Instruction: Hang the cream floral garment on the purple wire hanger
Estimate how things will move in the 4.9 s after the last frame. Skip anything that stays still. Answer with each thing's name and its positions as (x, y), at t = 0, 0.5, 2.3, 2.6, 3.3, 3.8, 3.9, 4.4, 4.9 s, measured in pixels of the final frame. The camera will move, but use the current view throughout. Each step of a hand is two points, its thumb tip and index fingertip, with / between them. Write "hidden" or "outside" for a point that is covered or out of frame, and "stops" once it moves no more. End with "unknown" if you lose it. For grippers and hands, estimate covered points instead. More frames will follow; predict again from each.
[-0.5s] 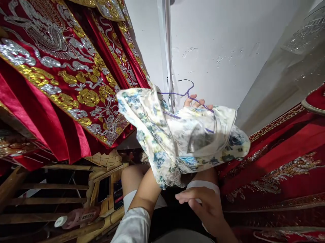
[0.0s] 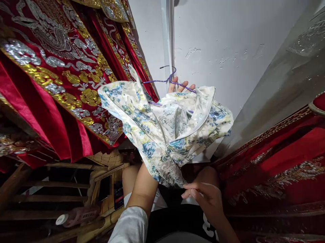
cream floral garment: (165, 132) (168, 145) (172, 144) (172, 143) (176, 139) (179, 136) (179, 136) (179, 134) (166, 133)
purple wire hanger: hidden (173, 116) (177, 114) (177, 114) (177, 114) (177, 114) (177, 114) (177, 114) (167, 112)
right hand: (191, 190)/(182, 189) (192, 176)/(187, 181) (175, 167)/(177, 173) (176, 169)/(180, 178) (182, 155)/(182, 163) (182, 116)/(181, 124) (182, 118)/(181, 125) (183, 125)/(183, 132) (181, 148)/(183, 155)

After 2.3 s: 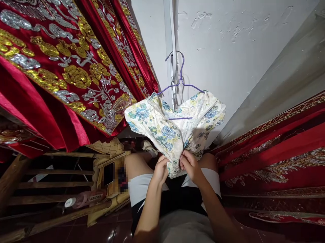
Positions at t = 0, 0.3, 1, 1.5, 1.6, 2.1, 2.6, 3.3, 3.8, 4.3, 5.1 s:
cream floral garment: (174, 132) (173, 132) (178, 127) (182, 124) (182, 123) (183, 121) (168, 120) (179, 143) (184, 154) (189, 166) (167, 134)
purple wire hanger: (180, 100) (180, 100) (180, 100) (180, 100) (180, 100) (180, 100) (169, 97) (168, 99) (168, 99) (168, 99) (184, 97)
left hand: (172, 159)/(173, 157) (163, 154)/(161, 152) (182, 159)/(183, 162) (186, 160)/(186, 164) (186, 155)/(186, 154) (188, 107)/(186, 109) (128, 102)/(131, 98) (159, 133)/(160, 134) (193, 151)/(196, 137) (177, 160)/(165, 166) (147, 126)/(145, 129)
right hand: (178, 155)/(179, 161) (178, 156)/(182, 164) (185, 143)/(185, 150) (186, 101)/(185, 109) (187, 103)/(185, 112) (187, 111)/(187, 119) (183, 136)/(185, 142) (181, 158)/(183, 162) unknown

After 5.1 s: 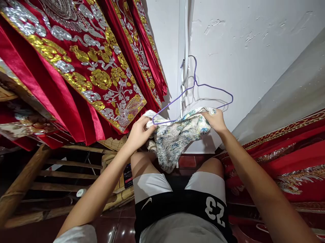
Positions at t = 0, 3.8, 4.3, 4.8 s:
cream floral garment: (175, 135) hidden (179, 135) (171, 130)
purple wire hanger: (194, 100) hidden hidden (185, 100)
right hand: (200, 112)/(204, 115) (205, 177)/(195, 163) (196, 162)/(194, 166) (189, 148)/(187, 155)

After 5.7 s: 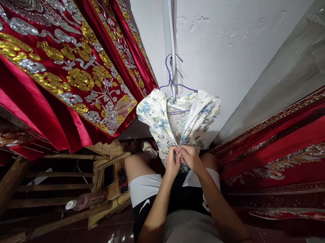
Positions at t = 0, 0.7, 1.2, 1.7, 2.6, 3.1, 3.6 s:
cream floral garment: (177, 125) (175, 122) (171, 123) (181, 121) (186, 152) (186, 152) (172, 131)
left hand: (180, 153)/(180, 151) (181, 143)/(181, 143) (160, 96)/(160, 99) (146, 130)/(148, 126) (186, 148)/(190, 140) (176, 155)/(167, 160) (148, 132)/(147, 136)
right hand: (177, 147)/(178, 154) (177, 104)/(177, 111) (173, 115)/(173, 121) (184, 144)/(186, 152) (190, 132)/(179, 140) (187, 137)/(186, 136) (188, 107)/(193, 112)

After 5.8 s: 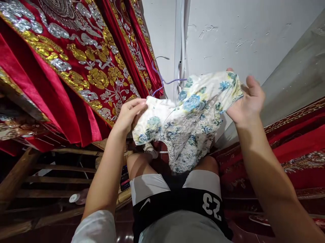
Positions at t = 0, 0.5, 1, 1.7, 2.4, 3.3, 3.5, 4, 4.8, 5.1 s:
cream floral garment: (188, 122) (143, 172) (173, 116) (172, 129) (170, 128) (182, 124) (178, 123) (182, 124) (181, 119) (188, 120)
purple wire hanger: (168, 88) (145, 145) (195, 90) (185, 92) (185, 92) (185, 92) (185, 92) (185, 92) (177, 99) (180, 99)
left hand: (146, 103)/(148, 103) (157, 105)/(160, 122) (149, 124)/(160, 123) (183, 153)/(176, 145) (183, 158)/(179, 150) (183, 152)/(185, 153) (181, 155)/(183, 156) (177, 113)/(176, 103) (134, 112)/(138, 110) (156, 132)/(157, 132)
right hand: (248, 75)/(219, 75) (173, 150)/(169, 124) (206, 113)/(213, 103) (194, 147)/(195, 155) (188, 147)/(193, 160) (190, 120)/(189, 125) (187, 101)/(186, 106) (183, 102)/(182, 114) (178, 128)/(185, 135) (187, 133)/(192, 139)

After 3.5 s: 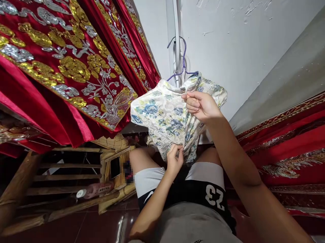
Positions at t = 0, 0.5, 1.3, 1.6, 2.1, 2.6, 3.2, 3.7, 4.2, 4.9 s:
cream floral garment: (177, 116) (181, 117) (180, 111) (187, 112) (201, 116) (177, 147) (179, 157) (176, 137) (170, 127) (187, 123)
purple wire hanger: (182, 80) (182, 80) (175, 89) (178, 89) (169, 89) (176, 88) (176, 88) (176, 88) (187, 89) (180, 87)
left hand: (182, 149)/(184, 150) (173, 105)/(173, 94) (129, 106)/(133, 104) (154, 127)/(156, 127) (174, 142)/(175, 141) (160, 134)/(160, 135) (169, 140)/(172, 137) (156, 144)/(151, 151) (147, 105)/(145, 112) (149, 85)/(147, 84)
right hand: (185, 91)/(184, 96) (180, 92)/(179, 106) (177, 122)/(184, 129) (187, 127)/(193, 133) (199, 132)/(204, 142) (190, 136)/(193, 145) (175, 154)/(181, 153) (181, 111)/(178, 104) (196, 115)/(194, 112) (218, 98)/(217, 99)

